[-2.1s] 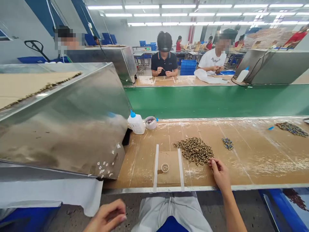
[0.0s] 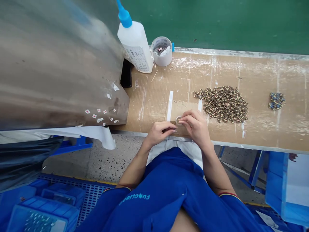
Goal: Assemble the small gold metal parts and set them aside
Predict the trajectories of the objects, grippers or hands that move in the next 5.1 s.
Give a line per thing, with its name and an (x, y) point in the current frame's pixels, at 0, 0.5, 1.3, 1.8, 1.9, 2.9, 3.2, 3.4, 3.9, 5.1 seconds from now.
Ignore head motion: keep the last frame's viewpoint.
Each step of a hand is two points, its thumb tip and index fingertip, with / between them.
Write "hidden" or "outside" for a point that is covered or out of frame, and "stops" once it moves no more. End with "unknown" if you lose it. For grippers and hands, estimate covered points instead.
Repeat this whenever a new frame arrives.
small blue metal part: (176, 131) (178, 129) (178, 129) (178, 129) (178, 129) (174, 130) (181, 135) (185, 134) (187, 131) (184, 128)
small gold metal cap: hidden hidden hidden hidden hidden hidden (209, 130) (196, 130) (190, 131) (188, 128)
left hand: (176, 130)/(178, 131) (178, 129)/(179, 129) (178, 129)/(180, 129) (178, 129)/(179, 130) (178, 129)/(178, 129) (174, 130)/(175, 130) (181, 135)/(181, 136) (184, 134)/(185, 136) (186, 131)/(186, 135) (183, 126)/(184, 133)
right hand: (180, 119)/(180, 123) (190, 123)/(188, 126) (182, 126)/(181, 129) (182, 126)/(181, 129) (189, 123)/(187, 125) (222, 121)/(218, 123) (210, 130)/(209, 132) (197, 132)/(195, 130) (191, 132)/(189, 132) (189, 131)/(185, 133)

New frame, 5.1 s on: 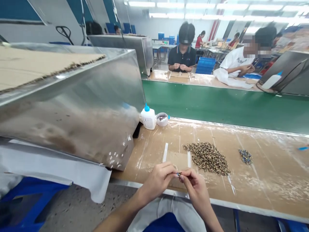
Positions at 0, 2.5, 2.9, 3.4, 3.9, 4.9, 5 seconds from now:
right hand: (180, 175)/(178, 181) (260, 173)/(260, 174) (260, 171)/(258, 172) (260, 172)/(259, 175) (266, 175)/(265, 180) (175, 170)/(172, 171) (173, 168)/(171, 172)

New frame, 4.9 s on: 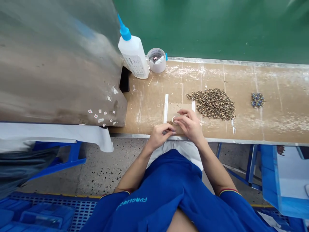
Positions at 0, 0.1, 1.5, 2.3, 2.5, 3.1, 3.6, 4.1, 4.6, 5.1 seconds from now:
small blue metal part: (175, 131) (176, 132) (176, 130) (175, 131) (175, 131) (176, 133) (179, 133) (179, 134) (178, 138) (179, 132)
small gold metal cap: hidden hidden hidden hidden hidden (214, 115) (181, 131) (180, 132) (180, 136) (181, 131)
left hand: (176, 131)/(175, 133) (178, 132)/(174, 133) (177, 130)/(175, 133) (174, 130)/(172, 131) (175, 130)/(173, 132) (177, 133)/(174, 135) (179, 132)/(179, 135) (180, 134)/(178, 137) (178, 138)/(177, 141) (178, 132)/(179, 135)
right hand: (176, 120)/(173, 122) (174, 119)/(172, 122) (180, 126)/(178, 127) (209, 114)/(206, 114) (213, 119)/(208, 118) (216, 114)/(212, 116) (182, 132)/(182, 131) (180, 134)/(182, 136) (178, 137)/(181, 142) (181, 132)/(181, 134)

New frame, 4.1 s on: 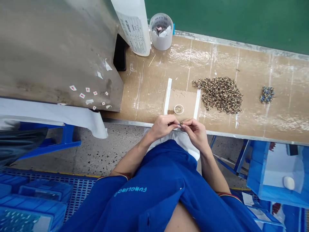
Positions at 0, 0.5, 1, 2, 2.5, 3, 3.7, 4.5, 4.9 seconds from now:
right hand: (181, 125)/(182, 127) (179, 128)/(181, 133) (182, 123)/(181, 125) (179, 124)/(180, 127) (181, 125)/(182, 130) (181, 121)/(181, 122) (179, 124)/(182, 129) (182, 123)/(180, 123) (180, 124)/(181, 126)

